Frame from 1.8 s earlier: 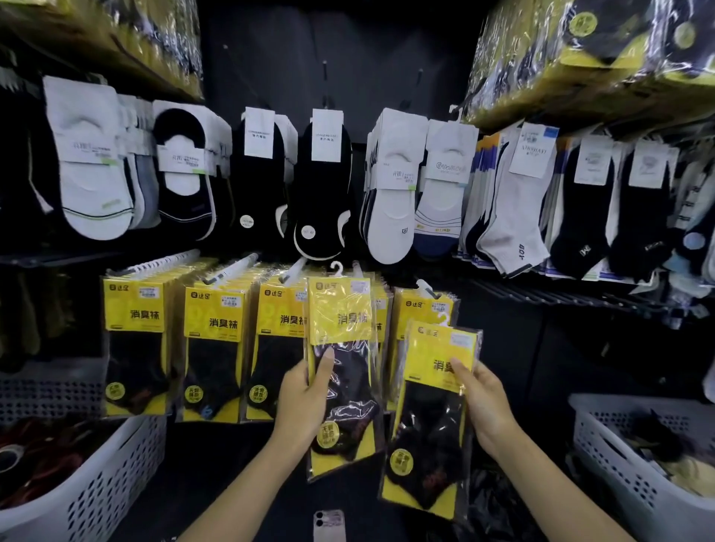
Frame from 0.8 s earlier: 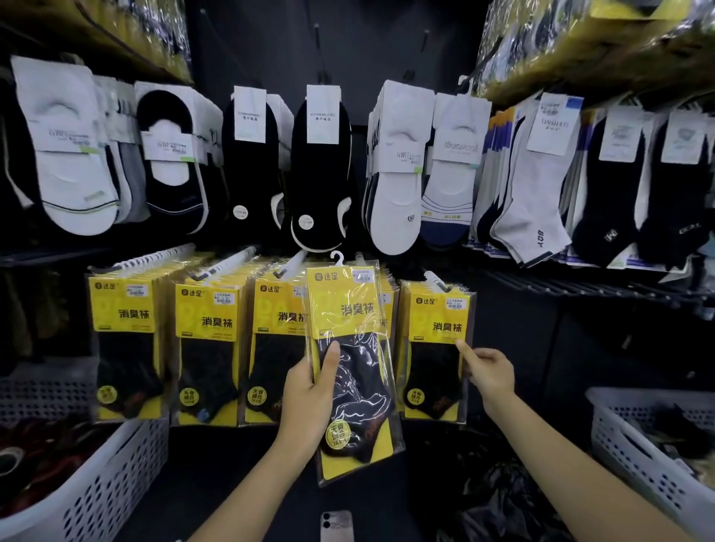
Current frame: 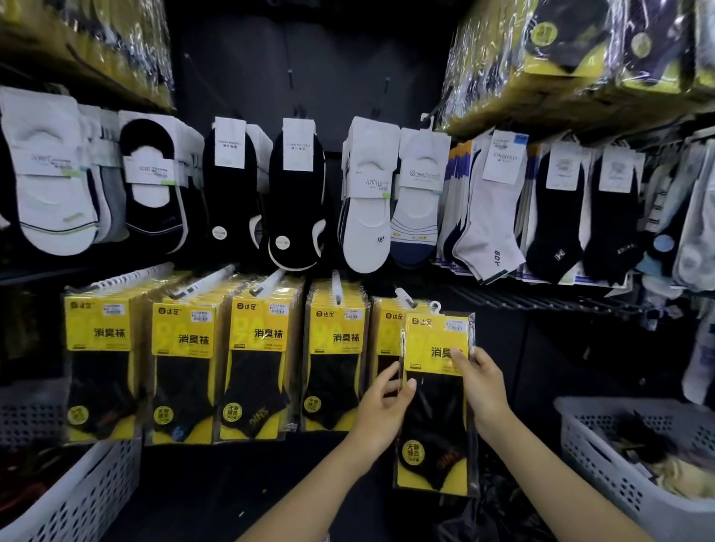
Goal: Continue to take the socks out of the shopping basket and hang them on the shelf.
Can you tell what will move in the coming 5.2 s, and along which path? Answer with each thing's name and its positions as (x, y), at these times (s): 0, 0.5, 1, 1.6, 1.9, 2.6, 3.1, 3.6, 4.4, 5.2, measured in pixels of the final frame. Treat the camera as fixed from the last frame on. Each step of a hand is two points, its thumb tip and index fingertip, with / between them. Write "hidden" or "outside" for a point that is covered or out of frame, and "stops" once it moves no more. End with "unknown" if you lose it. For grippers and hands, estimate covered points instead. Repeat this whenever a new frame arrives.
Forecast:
black socks in yellow pack: (436, 402) (411, 377) (427, 363) stops
black socks in yellow pack: hidden hidden outside outside outside outside outside outside (300, 510) (348, 401)
black socks in yellow pack: hidden hidden hidden hidden hidden hidden hidden hidden (237, 453) (242, 436)
left hand: (416, 377)/(401, 356) (392, 383)/(376, 365) outside outside outside outside outside outside (279, 485)/(269, 471) (219, 376)/(213, 391)
right hand: (451, 349)/(447, 352) (422, 354)/(426, 358) outside outside outside outside outside outside (308, 445)/(327, 415) (364, 345)/(366, 338)

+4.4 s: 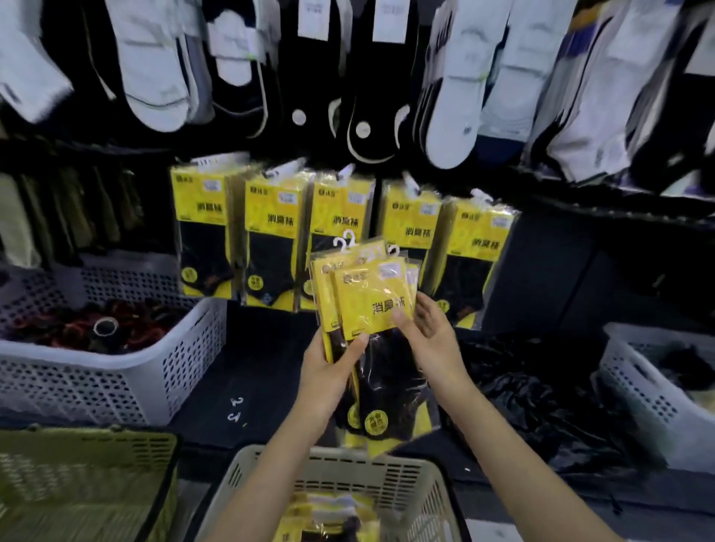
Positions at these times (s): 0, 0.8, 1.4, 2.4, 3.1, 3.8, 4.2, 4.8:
black socks in yellow pack: (385, 352) (420, 285) (405, 262) (413, 252) stops
black socks in yellow pack: (331, 307) (331, 297) (341, 288) (489, 288) (465, 254) (466, 219) (466, 219) hidden
black socks in yellow pack: hidden (294, 220) (303, 197) (421, 236) (445, 225) (530, 252) (537, 222) (517, 195)
white socks with green logo in yellow pack: hidden hidden hidden hidden hidden (395, 275) (383, 278) (399, 289)
left hand: (366, 335)/(356, 324) (315, 244)/(305, 260) (326, 239)/(313, 269) (371, 228)/(374, 226) (392, 232)/(398, 232) (392, 232)/(405, 235) (381, 231)/(394, 237) (398, 243)/(411, 252)
right hand: (391, 308)/(406, 288) (441, 236)/(441, 232) (431, 245)/(438, 237) (512, 245)/(511, 245) (491, 251)/(499, 255) (503, 260)/(496, 258) (507, 237)/(504, 228) (499, 264)/(499, 270)

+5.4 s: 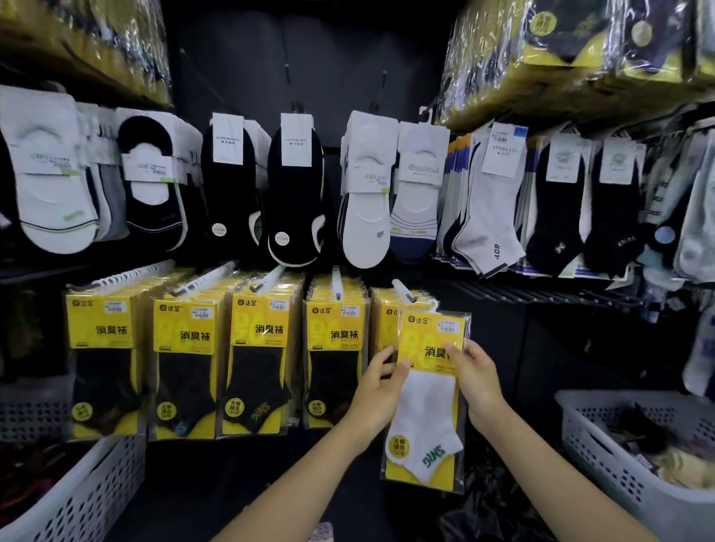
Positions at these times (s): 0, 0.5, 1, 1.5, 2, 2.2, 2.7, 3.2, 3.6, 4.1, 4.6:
white socks with green logo in yellow pack: (427, 400) (413, 376) (411, 364) stops
black socks in yellow pack: hidden hidden hidden outside outside outside outside (322, 533) (320, 463) (401, 452) (420, 378)
grey socks in yellow pack: hidden hidden hidden hidden hidden hidden hidden hidden (292, 513) (334, 454) (320, 406)
left hand: (410, 356)/(399, 341) (396, 365)/(382, 350) outside outside outside outside outside (300, 532)/(317, 532) (318, 465)/(312, 456) (340, 408)/(350, 411) (305, 368)/(317, 373)
right hand: (446, 342)/(440, 341) (425, 337)/(428, 339) outside outside outside outside outside (379, 539)/(374, 525) (375, 459)/(382, 444) (403, 402)/(403, 398) (431, 345)/(429, 342)

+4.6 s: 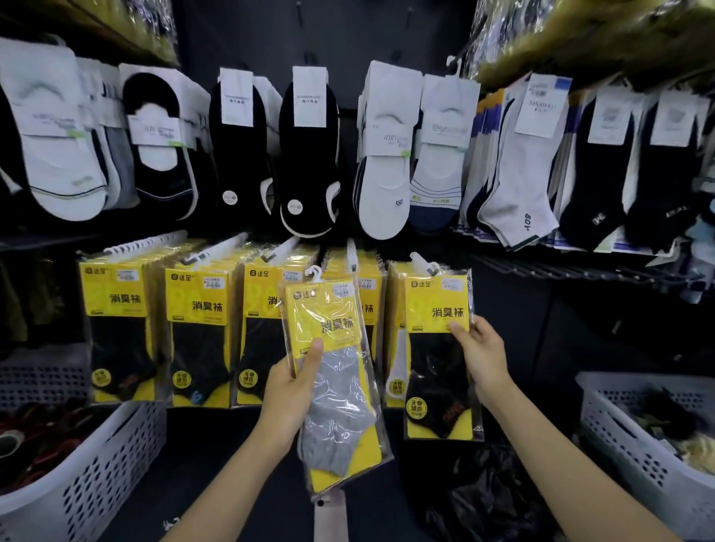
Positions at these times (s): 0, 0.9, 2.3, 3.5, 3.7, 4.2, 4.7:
black socks in yellow pack: (439, 355) (424, 316) hidden hidden hidden hidden hidden
grey socks in yellow pack: (334, 380) (361, 403) (422, 336) (398, 301) (398, 301) hidden hidden
white socks with red logo in yellow pack: hidden (320, 335) (346, 392) (435, 385) (440, 366) (426, 344) (428, 333)
left hand: (318, 341)/(331, 347) (359, 355)/(348, 377) (337, 352)/(349, 379) (418, 349)/(406, 327) (423, 336)/(408, 316) (394, 374)/(375, 352) outside
right hand: (451, 321)/(449, 318) (397, 339)/(389, 349) (446, 318)/(449, 325) (456, 315)/(454, 311) (452, 297)/(449, 292) (437, 345)/(460, 338) outside

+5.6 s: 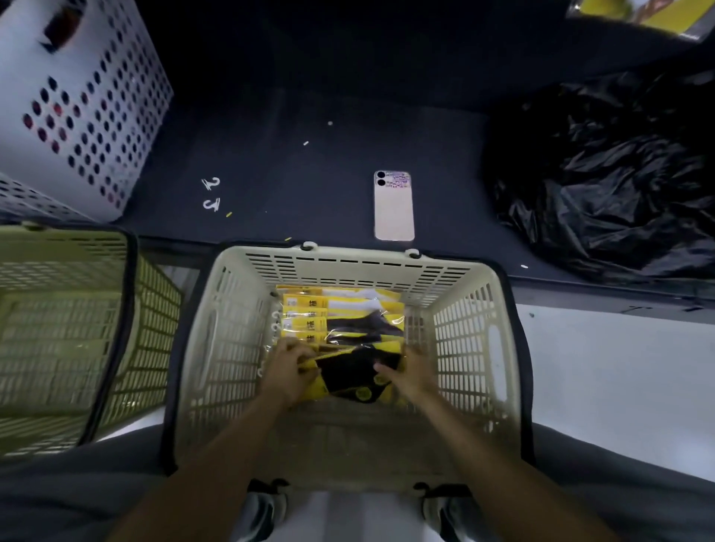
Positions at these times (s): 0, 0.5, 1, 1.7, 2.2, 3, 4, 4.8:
black socks in yellow pack: (349, 371) (337, 383) (369, 332) hidden hidden hidden hidden hidden
left hand: (319, 371)/(316, 356) (307, 372)/(278, 331) (315, 279)/(243, 253) (440, 96)/(434, 40) unknown
right hand: (374, 363)/(390, 351) (362, 378)/(375, 361) (423, 302)/(424, 282) outside unknown

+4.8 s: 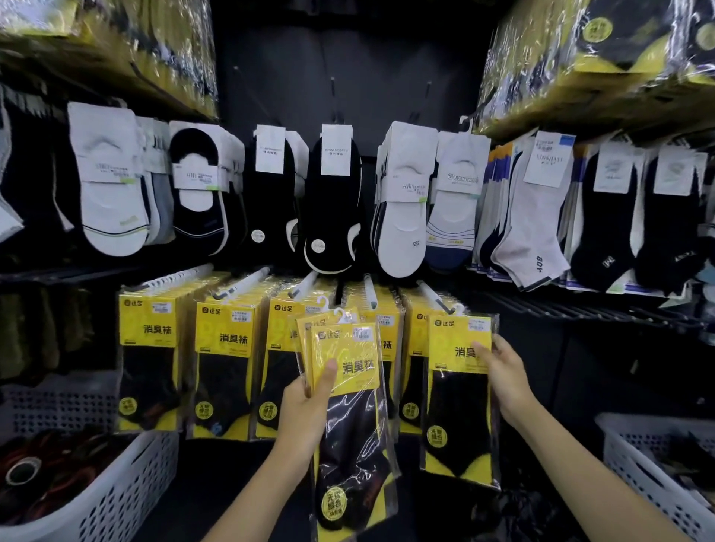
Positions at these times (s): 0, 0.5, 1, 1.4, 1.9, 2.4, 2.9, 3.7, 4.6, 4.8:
black socks in yellow pack: (460, 397) (435, 376) (443, 337) (443, 337) (443, 337) hidden hidden hidden hidden hidden
black socks in yellow pack: (352, 427) (358, 431) (381, 449) (429, 446) (453, 389) (436, 376) (436, 376) hidden hidden hidden
dark socks with yellow logo in yellow pack: (311, 341) (317, 345) (341, 367) (355, 419) (355, 416) (362, 421) (422, 436) (441, 388) (423, 401) (423, 401)
left hand: (333, 358)/(335, 377) (340, 362)/(345, 366) (374, 376)/(370, 376) (344, 365)/(354, 370) (343, 363)/(351, 367) (353, 372)/(362, 375) (418, 381)/(425, 387) (427, 368)/(413, 355) outside outside
right hand: (473, 342)/(468, 333) (452, 338)/(457, 348) (409, 380)/(403, 383) (458, 386)/(450, 381) (469, 341)/(464, 331) (464, 367)/(471, 373) (446, 370)/(440, 364) (462, 349)/(470, 347) outside outside

